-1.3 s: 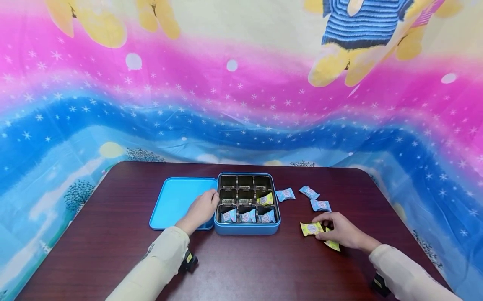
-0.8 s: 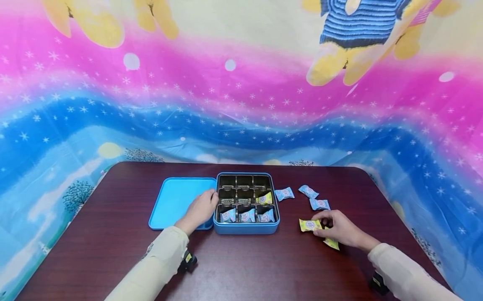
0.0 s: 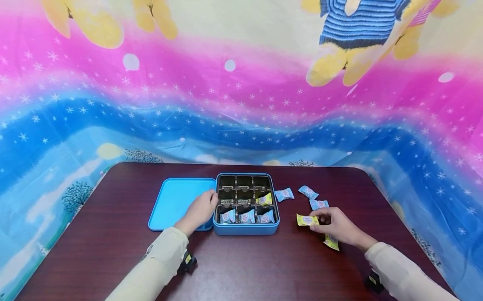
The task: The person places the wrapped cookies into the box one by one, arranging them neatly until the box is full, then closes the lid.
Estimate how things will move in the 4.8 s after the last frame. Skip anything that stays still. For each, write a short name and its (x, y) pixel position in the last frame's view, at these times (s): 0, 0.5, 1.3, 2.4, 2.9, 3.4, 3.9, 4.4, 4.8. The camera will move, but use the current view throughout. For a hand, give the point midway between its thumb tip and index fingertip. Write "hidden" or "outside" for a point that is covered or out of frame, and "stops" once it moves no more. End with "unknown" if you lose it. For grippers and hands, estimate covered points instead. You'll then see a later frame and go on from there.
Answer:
yellow wrapped cookie: (307, 221) (304, 218) (299, 213) (292, 206) (286, 204) (281, 202) (276, 199) (269, 196) (264, 194)
right hand: (312, 224) (309, 221) (304, 215) (296, 208) (291, 206) (285, 203) (280, 200) (273, 197) (267, 195)

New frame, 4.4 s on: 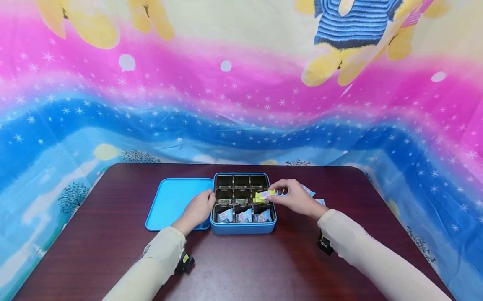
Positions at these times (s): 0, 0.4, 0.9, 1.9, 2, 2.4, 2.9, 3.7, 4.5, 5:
yellow wrapped cookie: (266, 195) (261, 194) (253, 193) (243, 197) stops
right hand: (270, 196) (264, 194) (257, 193) (245, 196) (245, 197) (243, 198) (242, 199) (250, 194) (261, 192) (270, 193)

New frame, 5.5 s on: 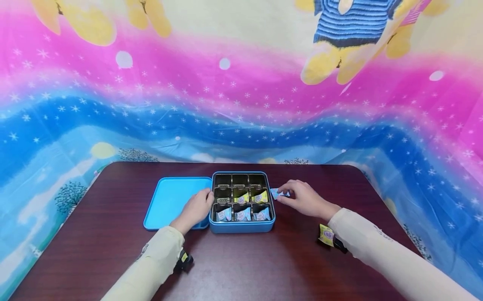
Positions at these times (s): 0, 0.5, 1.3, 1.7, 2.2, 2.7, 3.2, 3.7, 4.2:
yellow wrapped cookie: (327, 235) (327, 235) (327, 235) (327, 235) (327, 235) (323, 234) (321, 231) stops
right hand: (280, 197) (292, 205) (306, 212) (317, 220) (327, 230) stops

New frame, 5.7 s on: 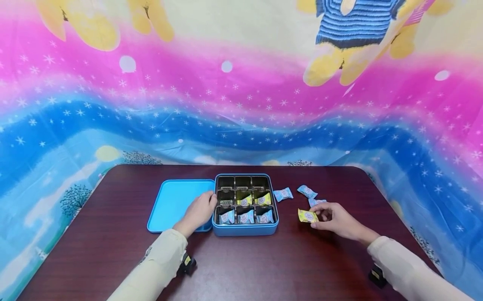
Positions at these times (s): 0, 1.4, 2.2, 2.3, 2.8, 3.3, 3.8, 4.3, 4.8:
yellow wrapped cookie: (308, 217) (291, 206) (280, 202) (278, 202) (273, 200) (264, 198) (255, 196) (245, 196) (235, 196)
right hand: (313, 220) (296, 210) (284, 205) (282, 205) (277, 203) (269, 201) (259, 199) (249, 197) (239, 198)

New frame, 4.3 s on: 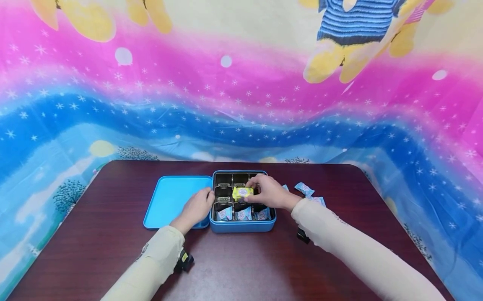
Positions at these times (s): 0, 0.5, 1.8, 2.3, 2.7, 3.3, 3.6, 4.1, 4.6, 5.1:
yellow wrapped cookie: (243, 193) (233, 193) (224, 196) stops
right hand: (247, 194) (237, 195) (227, 198) (226, 200) (222, 198) (227, 194) (231, 192) (242, 189) (253, 185) (265, 186)

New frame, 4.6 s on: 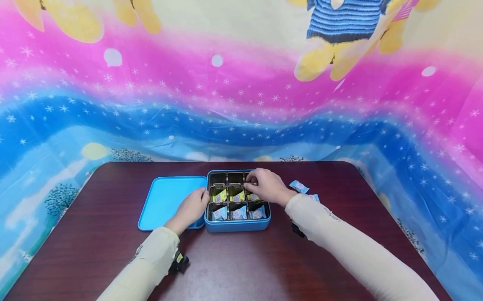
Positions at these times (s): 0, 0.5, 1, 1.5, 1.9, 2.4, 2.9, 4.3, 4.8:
right hand: (247, 184) (259, 185) (271, 187) (283, 187) (293, 188) (303, 191) (310, 194) (316, 201) (316, 200)

